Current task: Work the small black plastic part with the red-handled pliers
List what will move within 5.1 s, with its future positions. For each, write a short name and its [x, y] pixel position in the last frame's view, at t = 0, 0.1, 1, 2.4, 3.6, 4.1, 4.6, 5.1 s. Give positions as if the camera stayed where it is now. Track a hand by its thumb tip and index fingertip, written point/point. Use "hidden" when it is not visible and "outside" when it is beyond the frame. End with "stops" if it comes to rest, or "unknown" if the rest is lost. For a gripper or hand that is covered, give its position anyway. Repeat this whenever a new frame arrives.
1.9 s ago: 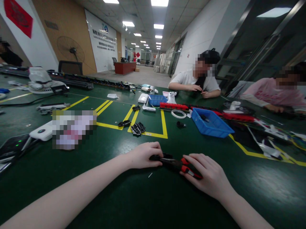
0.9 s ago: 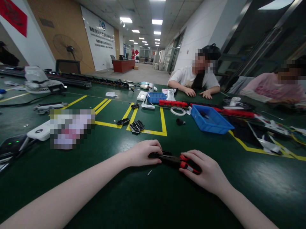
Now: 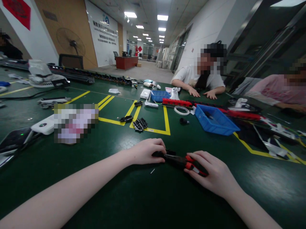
red-handled pliers: [185, 162] [185, 162] [185, 162] [191, 160] [185, 148] [183, 143] [177, 146] [175, 147]
left hand: [163, 162]/[165, 156] [163, 162]/[164, 156] [163, 161]/[165, 156] [163, 160]/[167, 158] [164, 159]/[167, 156] [164, 148]/[162, 151] [166, 152]/[161, 151] [166, 161]/[161, 158]
right hand: [189, 168]/[187, 156] [188, 169]/[187, 157] [188, 168]/[187, 158] [191, 166]/[191, 151] [189, 149]/[184, 142] [175, 143]/[179, 140] [178, 141]/[176, 144] [176, 142]/[174, 145]

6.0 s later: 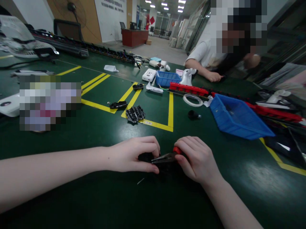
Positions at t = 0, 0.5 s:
left hand: [158, 173]/[154, 163] [157, 181]/[164, 156]
right hand: [174, 153]/[176, 153] [168, 157]/[172, 155]

